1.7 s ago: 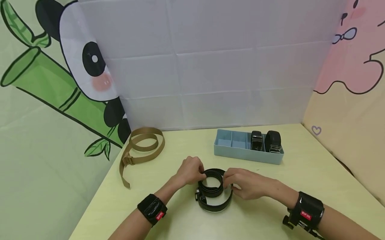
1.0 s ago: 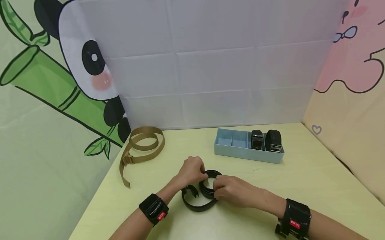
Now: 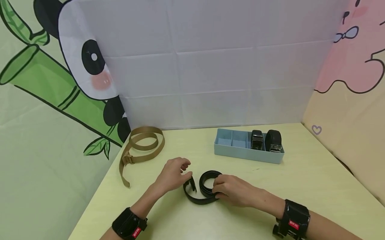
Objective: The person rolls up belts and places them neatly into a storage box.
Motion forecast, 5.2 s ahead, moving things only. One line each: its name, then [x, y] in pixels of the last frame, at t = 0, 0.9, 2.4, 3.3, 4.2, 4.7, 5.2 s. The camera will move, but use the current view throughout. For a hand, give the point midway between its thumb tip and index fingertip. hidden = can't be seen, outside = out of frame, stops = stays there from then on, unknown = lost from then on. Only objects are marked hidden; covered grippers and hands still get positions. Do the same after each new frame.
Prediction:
black leather belt: [205, 189] [205, 186] [205, 183] [204, 183] [206, 184] [213, 174] [217, 170]
left hand: [187, 170] [191, 165] [210, 165] [188, 176] [195, 177] [201, 163] [205, 157]
right hand: [209, 196] [208, 197] [203, 196] [203, 195] [202, 193] [219, 161] [217, 170]

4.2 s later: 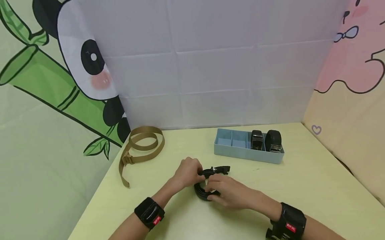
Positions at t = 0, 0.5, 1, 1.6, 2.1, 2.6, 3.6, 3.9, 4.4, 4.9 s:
black leather belt: [206, 184] [212, 175] [217, 171] [229, 156] [240, 132] [239, 125] [240, 134] [240, 135] [240, 137] [239, 138]
left hand: [195, 177] [201, 163] [205, 157] [215, 148] [231, 134] [233, 127] [233, 139] [232, 137] [232, 141] [219, 148]
right hand: [202, 193] [219, 161] [217, 171] [227, 156] [236, 132] [235, 129] [236, 142] [236, 141] [236, 140] [236, 145]

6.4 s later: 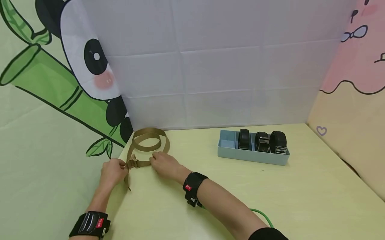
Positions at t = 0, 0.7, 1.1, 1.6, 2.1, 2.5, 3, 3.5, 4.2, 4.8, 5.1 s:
tan canvas belt: [148, 148] [188, 154] [201, 164] [205, 168] [219, 177] [225, 182] [224, 185] [226, 181] [229, 185] [224, 185] [222, 184]
left hand: [120, 167] [155, 174] [155, 169] [155, 168] [180, 173] [199, 164] [204, 163] [186, 167] unknown
right hand: [149, 163] [208, 188] [254, 199] [273, 195] [268, 195] [248, 183] [221, 170] [249, 170] [251, 172] [262, 193] [252, 206]

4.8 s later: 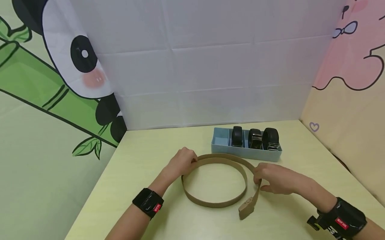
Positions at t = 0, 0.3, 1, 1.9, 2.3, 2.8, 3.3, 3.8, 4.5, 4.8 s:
tan canvas belt: [217, 181] [214, 181] [210, 182] [212, 183] [213, 182] [209, 174] [206, 178] [207, 179] [206, 172] [207, 173]
left hand: [188, 164] [188, 163] [185, 165] [188, 184] [186, 181] [184, 179] [190, 182] [191, 180] [193, 177] [194, 178]
right hand: [253, 189] [243, 202] [214, 210] [220, 162] [240, 165] [260, 171] [204, 159] [213, 159] [241, 165] [217, 160]

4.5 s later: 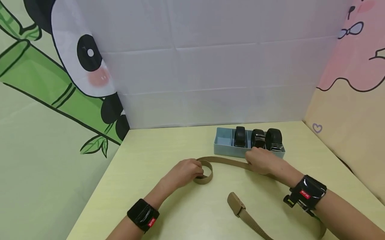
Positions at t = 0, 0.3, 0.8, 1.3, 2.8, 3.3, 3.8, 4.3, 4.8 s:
tan canvas belt: [209, 171] [209, 173] [208, 178] [208, 175] [207, 170] [211, 170] [215, 169] [223, 174] [227, 185]
left hand: [195, 177] [196, 177] [196, 177] [195, 176] [230, 201] [230, 215] [228, 222] [191, 192] [160, 156]
right hand: [243, 165] [219, 160] [194, 162] [201, 159] [208, 160] [213, 160] [216, 158] [224, 162] [228, 172]

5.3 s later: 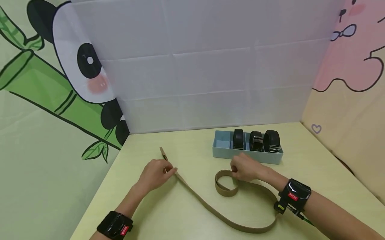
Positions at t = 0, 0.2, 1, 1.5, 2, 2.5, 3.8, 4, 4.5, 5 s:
tan canvas belt: [227, 187] [227, 187] [224, 195] [221, 195] [219, 199] [222, 196] [219, 200] [220, 199] [220, 195] [213, 198]
left hand: [169, 171] [171, 182] [155, 173] [170, 170] [203, 164] [198, 172] [211, 169] [199, 180] [183, 193] [201, 178]
right hand: [229, 174] [229, 174] [230, 180] [228, 181] [222, 186] [224, 183] [220, 188] [221, 186] [221, 186] [212, 190]

